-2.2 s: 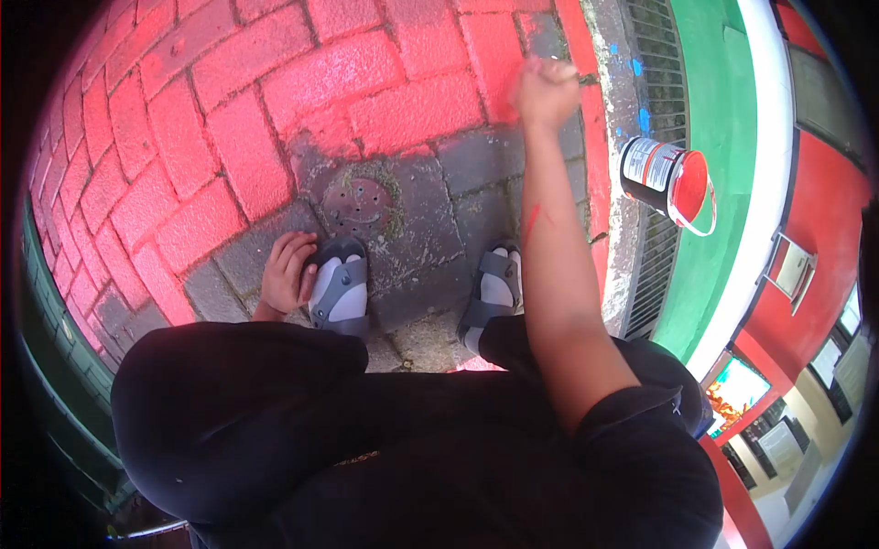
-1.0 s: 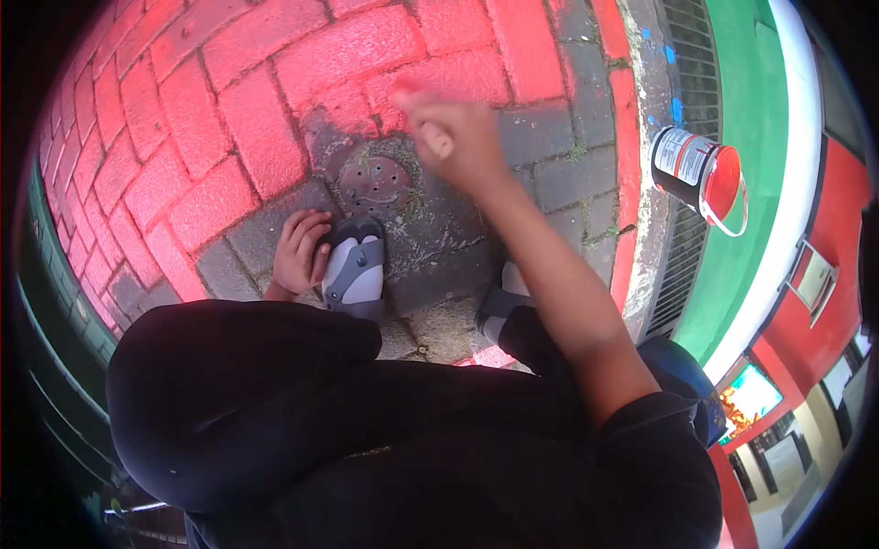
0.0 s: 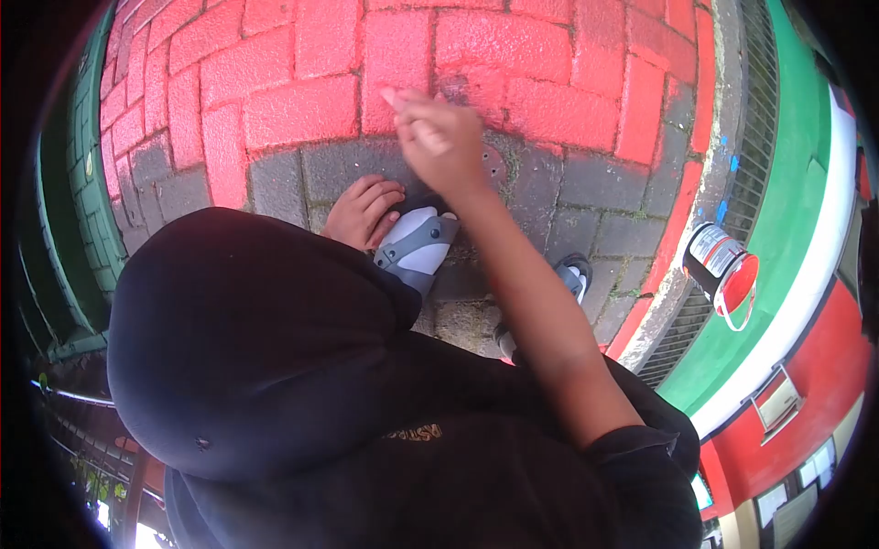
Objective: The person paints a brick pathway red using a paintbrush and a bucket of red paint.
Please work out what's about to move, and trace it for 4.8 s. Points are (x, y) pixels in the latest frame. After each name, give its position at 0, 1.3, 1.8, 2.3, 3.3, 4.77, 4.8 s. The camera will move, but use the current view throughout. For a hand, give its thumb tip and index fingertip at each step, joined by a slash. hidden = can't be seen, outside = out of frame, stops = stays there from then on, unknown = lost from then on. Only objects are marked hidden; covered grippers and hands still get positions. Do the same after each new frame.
paintbrush with wooden handle: (407, 113) (736, 287) (738, 312) (792, 272) (539, 94) (717, 128) (709, 116)
left hand: (394, 214)/(401, 194) (387, 210)/(388, 193) (388, 206)/(385, 187) (371, 204)/(371, 185) (369, 207)/(369, 188) (379, 199)/(381, 181) (379, 202)/(381, 184)
right hand: (401, 122)/(402, 120) (735, 281)/(741, 288) (747, 311)/(747, 312) (805, 296)/(808, 275) (541, 86)/(564, 90) (721, 116)/(714, 132) (712, 108)/(705, 127)

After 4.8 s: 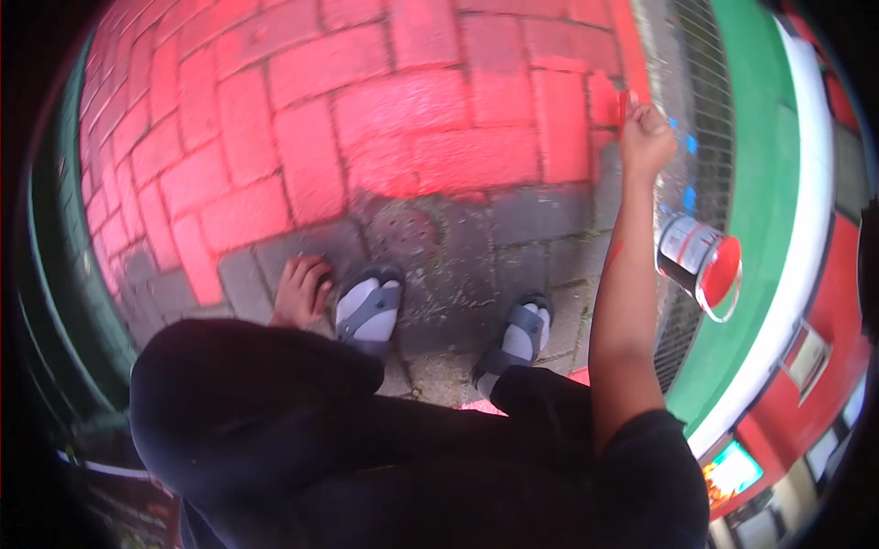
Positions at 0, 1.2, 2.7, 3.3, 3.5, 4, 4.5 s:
paintbrush with wooden handle: (633, 108) (434, 190) (420, 140) (511, 16) (337, 95) (612, 41) outside
left hand: (325, 284)/(323, 268) (325, 286)/(320, 275) (334, 305)/(327, 307) stops
right hand: (634, 98)/(632, 121) (432, 184)/(434, 202) (415, 155)/(402, 147) (504, 16)/(502, 13) (319, 110)/(320, 110) (601, 41)/(600, 39) outside

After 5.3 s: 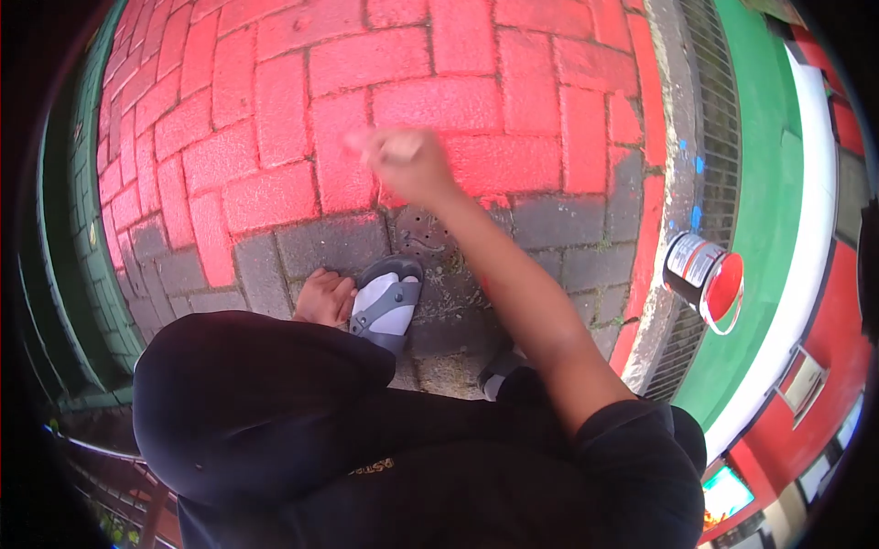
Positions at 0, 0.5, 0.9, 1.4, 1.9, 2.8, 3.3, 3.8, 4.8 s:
paintbrush with wooden handle: (374, 144) (567, 71) (536, 144) (536, 62) (613, 132) (455, 161) (427, 192) (494, 212) (525, 206)
right hand: (366, 146)/(368, 157) (565, 71)/(574, 88) (532, 131)/(542, 145) (526, 63)/(535, 75) (595, 137)/(592, 148) (445, 170)/(452, 181) (429, 201)/(442, 209) (490, 216)/(499, 228) (519, 227)/(519, 223)

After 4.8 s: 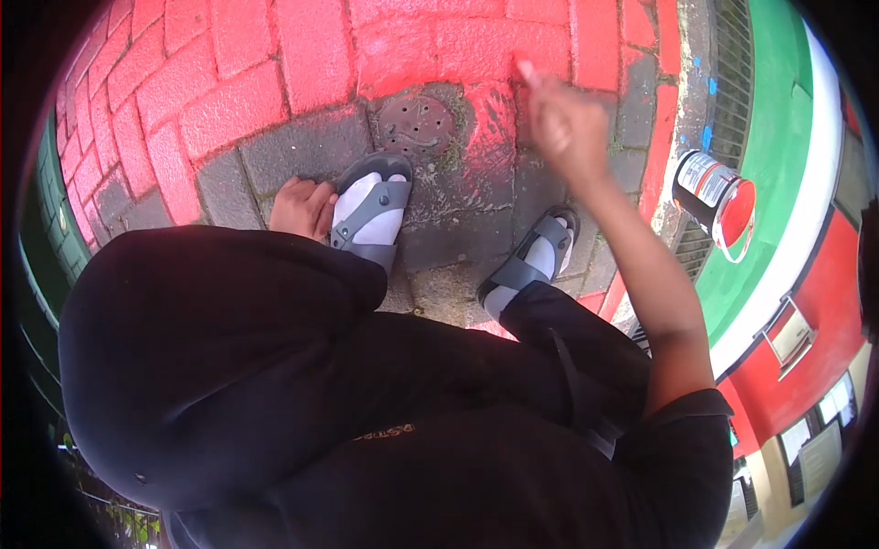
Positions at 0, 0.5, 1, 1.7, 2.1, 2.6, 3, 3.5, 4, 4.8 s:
paintbrush with wooden handle: (536, 88) (589, 95) (550, 124) (536, 65) (505, 162) (525, 211) (538, 114) (780, 135) (664, 10) (659, 14)
right hand: (529, 111)/(529, 107) (577, 100)/(580, 113) (548, 116)/(554, 134) (523, 63)/(537, 90) (513, 170)/(521, 185) (526, 219)/(530, 232) (537, 121)/(543, 136) (786, 135)/(784, 140) (664, 1)/(667, 15) (662, 9)/(666, 22)

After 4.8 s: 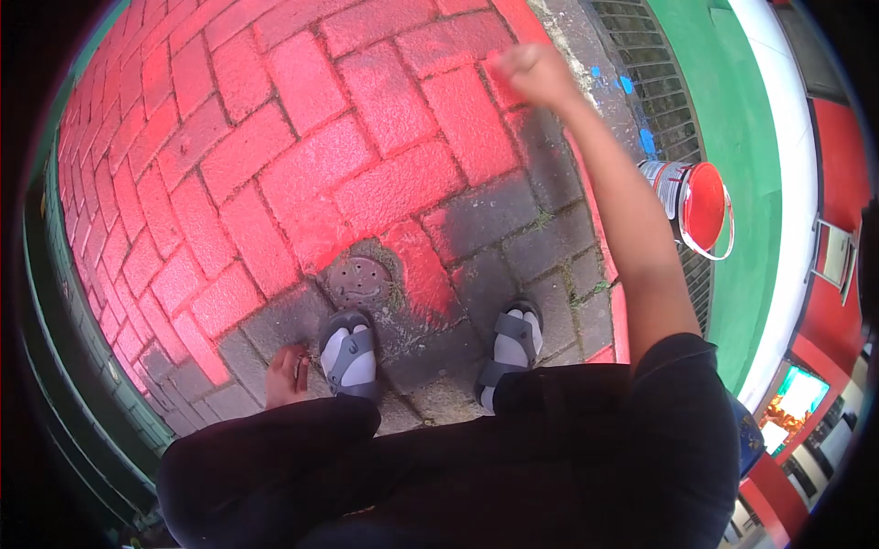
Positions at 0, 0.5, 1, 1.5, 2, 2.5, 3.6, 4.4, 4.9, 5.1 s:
paintbrush with wooden handle: (505, 66) (532, 59) (555, 88) (559, 95) (541, 51) (515, 68) (471, 93) (778, 176) (723, 212) (717, 207)
left hand: (304, 360)/(303, 353) (310, 363)/(309, 353) (311, 364)/(311, 355) (308, 364)/(308, 354) (306, 365)/(305, 356) (306, 363)/(305, 353) (306, 365)/(305, 354) (230, 352)/(227, 346) (495, 253)/(510, 229) (556, 193)/(554, 151)
right hand: (503, 59)/(517, 67) (526, 39)/(531, 52) (550, 30)/(558, 43) (542, 34)/(550, 35) (535, 47)/(551, 42) (517, 59)/(534, 56) (472, 76)/(485, 76) (772, 168)/(785, 179) (732, 205)/(739, 211) (722, 201)/(730, 206)

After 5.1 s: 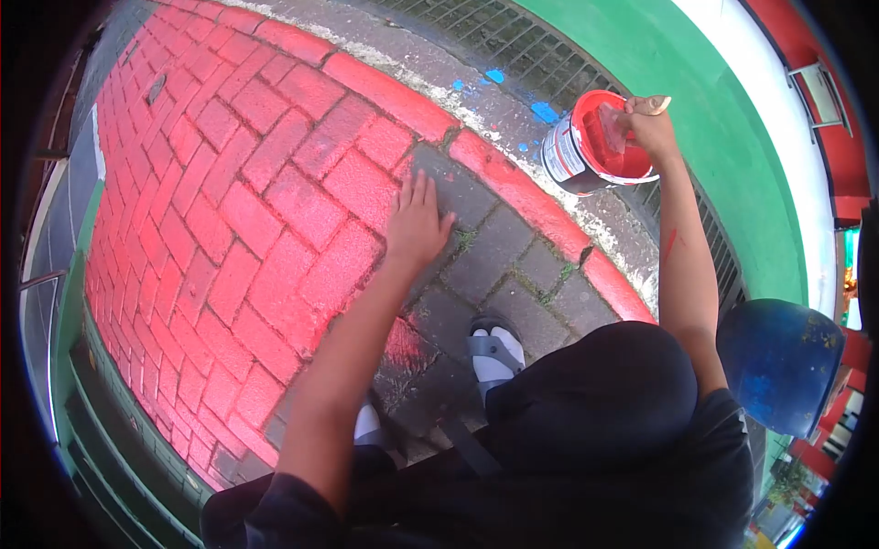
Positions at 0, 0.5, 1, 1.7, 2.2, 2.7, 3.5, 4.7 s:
paintbrush with wooden handle: (618, 126) (614, 129) (613, 139) (652, 141) (466, 203) (375, 310) (436, 170) (409, 145)
left hand: (448, 214)/(427, 181) (489, 203)/(456, 178) (516, 319)/(520, 280) (403, 364)/(421, 335) (279, 418)/(283, 401) (320, 407)/(322, 396) (314, 407)/(317, 399) (334, 384)/(333, 379)
right hand: (619, 117)/(630, 114) (615, 123)/(624, 121) (615, 132)/(627, 133) (671, 134)/(676, 135) (471, 189)/(486, 184) (393, 318)/(389, 319) (443, 164)/(447, 171) (419, 124)/(431, 131)

